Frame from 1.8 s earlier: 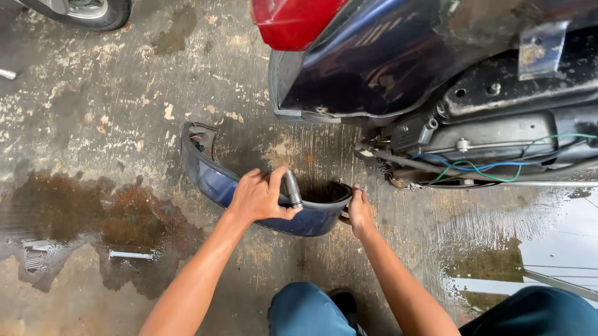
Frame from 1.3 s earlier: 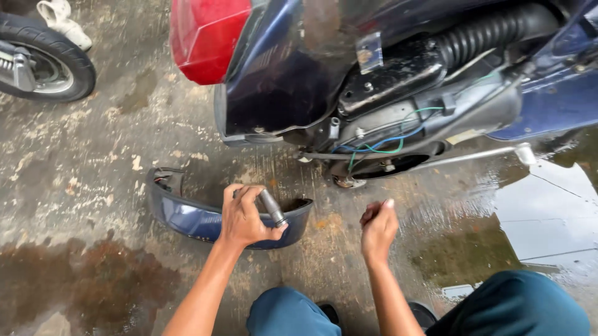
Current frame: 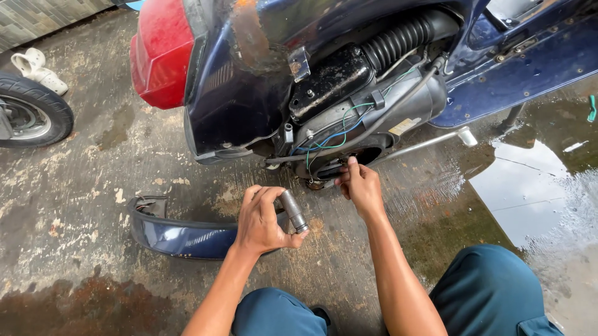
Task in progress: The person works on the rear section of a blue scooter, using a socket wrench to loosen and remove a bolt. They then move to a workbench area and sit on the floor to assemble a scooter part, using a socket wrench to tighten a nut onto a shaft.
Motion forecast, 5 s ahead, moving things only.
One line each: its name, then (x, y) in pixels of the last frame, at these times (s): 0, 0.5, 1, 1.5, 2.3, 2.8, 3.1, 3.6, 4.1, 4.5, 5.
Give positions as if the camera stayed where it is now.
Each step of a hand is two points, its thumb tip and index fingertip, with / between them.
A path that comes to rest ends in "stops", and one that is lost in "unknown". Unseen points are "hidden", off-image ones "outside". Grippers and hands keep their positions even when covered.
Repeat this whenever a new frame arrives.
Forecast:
deep steel socket: (293, 211) (314, 229) (317, 231) (318, 233) (330, 227) (331, 226) (331, 226) (332, 228) (328, 225) (325, 221) (318, 213)
left hand: (307, 235)/(282, 192) (327, 263)/(308, 205) (329, 262)/(310, 207) (328, 261)/(309, 208) (338, 253)/(324, 205) (339, 253)/(324, 206) (340, 254)/(324, 205) (339, 255)/(323, 207) (337, 251)/(319, 205) (332, 250)/(317, 202) (326, 239)/(310, 192)

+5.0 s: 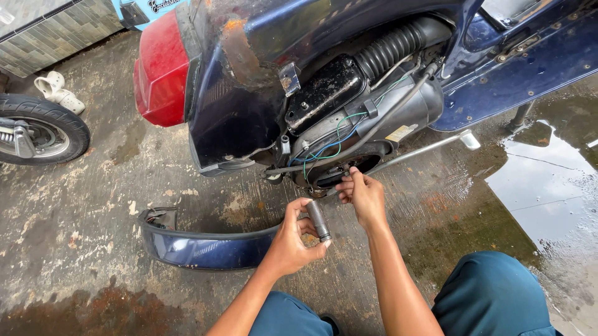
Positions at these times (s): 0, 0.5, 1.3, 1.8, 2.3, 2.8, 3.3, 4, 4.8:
right hand: (354, 169)/(343, 180) (346, 174)/(350, 172) (348, 174)/(355, 172) (352, 172)/(353, 173) (346, 172)/(350, 176) (347, 176)/(351, 174) (345, 175)/(347, 177) (343, 179)/(354, 178) (345, 178)/(353, 176)

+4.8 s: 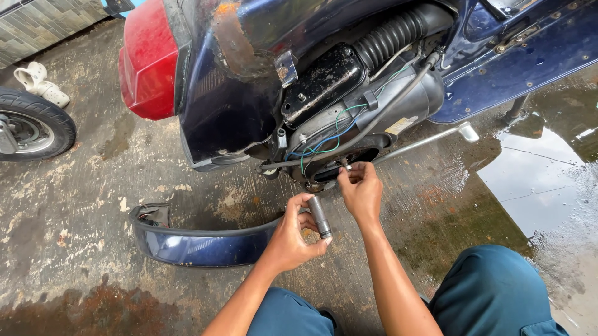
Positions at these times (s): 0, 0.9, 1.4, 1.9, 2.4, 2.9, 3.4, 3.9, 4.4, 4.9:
deep steel socket: (319, 217) (319, 217) (307, 214) (311, 221) (313, 215) (360, 219) (346, 211) (347, 212) (348, 213) (348, 205)
silver hex nut: (348, 167) (347, 169) (343, 201) (352, 238) (388, 191) (466, 126) (460, 133) (461, 134) (465, 137) hidden
left hand: (327, 246)/(311, 200) (327, 246)/(310, 201) (317, 242)/(297, 194) (321, 250)/(299, 201) (323, 245)/(305, 195) (361, 244)/(362, 199) (352, 235)/(343, 195) (354, 234)/(345, 192) (356, 236)/(346, 194) (355, 229)/(345, 188)
right hand: (343, 171)/(350, 169) (346, 170)/(351, 169) (341, 211)/(343, 194) (352, 253)/(357, 229) (388, 192)/(382, 180) (475, 127)/(461, 141) (465, 128)/(453, 141) (460, 133)/(450, 149) (470, 138)/(457, 144) (422, 138)/(407, 154)

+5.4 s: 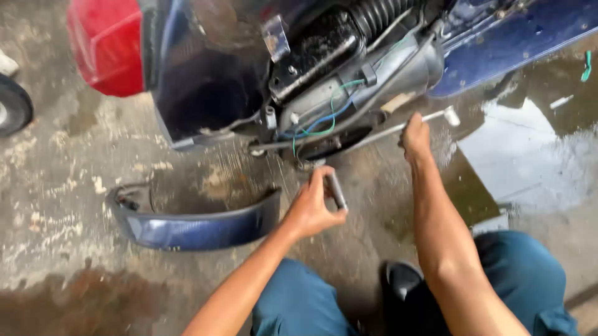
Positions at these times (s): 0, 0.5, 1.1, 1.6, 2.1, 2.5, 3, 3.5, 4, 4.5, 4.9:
deep steel socket: (336, 191) (330, 199) (321, 202) (323, 205) (321, 198) (323, 200) (323, 200) (323, 201) (324, 199) (386, 172) (376, 174)
left hand: (345, 214)/(334, 172) (340, 224)/(327, 179) (330, 227)/(316, 182) (330, 229)/(316, 184) (326, 225)/(312, 181) (328, 225)/(312, 182) (328, 227)/(313, 183) (328, 227)/(313, 185) (329, 223)/(315, 180) (344, 174)/(340, 163) (343, 148)/(335, 150)
right hand: (418, 114)/(404, 128) (423, 106)/(406, 119) (336, 144)/(341, 144) (339, 142)/(339, 142) (336, 163)/(337, 144) (333, 163)/(336, 143) (333, 166)/(335, 146) (331, 165)/(334, 143) (339, 167)/(333, 162) (374, 170)/(368, 175) (365, 178)/(362, 156)

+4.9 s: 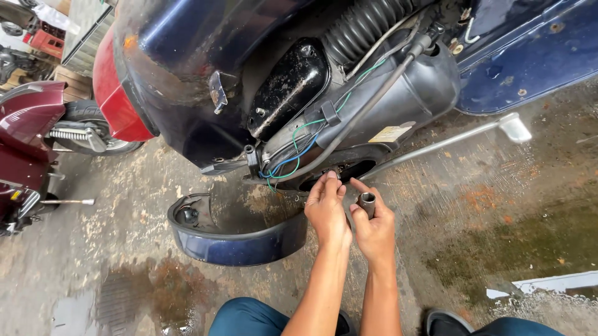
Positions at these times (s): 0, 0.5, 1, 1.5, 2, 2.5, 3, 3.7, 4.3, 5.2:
deep steel socket: (366, 205) (374, 206) (370, 203) (350, 200) (346, 202) (348, 202) (352, 202) (353, 207) (347, 202) outside
left hand: (335, 173)/(332, 173) (332, 174)/(329, 174) (333, 183)/(332, 174) (338, 192)/(337, 178) (338, 191)/(336, 172) (342, 196)/(338, 173) (343, 198)/(338, 175) (340, 200)/(334, 175) (323, 194)/(328, 186) outside
right hand: (352, 209)/(351, 183) (358, 209)/(356, 184) (354, 208)/(350, 183) (343, 213)/(335, 176) (339, 217)/(337, 180) (339, 213)/(335, 178) (342, 215)/(337, 181) (340, 224)/(333, 193) (334, 218)/(334, 197) unknown

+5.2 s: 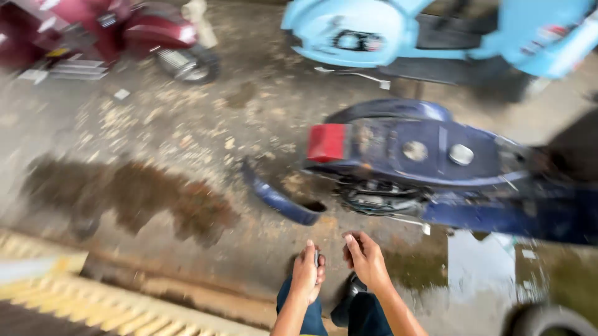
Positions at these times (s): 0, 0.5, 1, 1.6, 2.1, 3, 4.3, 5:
deep steel socket: (317, 258) (169, 260) (39, 187) outside outside outside outside outside
left hand: (309, 243)/(319, 251) (156, 249)/(168, 238) (41, 181)/(39, 173) outside outside outside outside outside
right hand: (350, 239)/(343, 240) (170, 216)/(170, 221) (47, 149)/(48, 149) outside outside outside outside outside

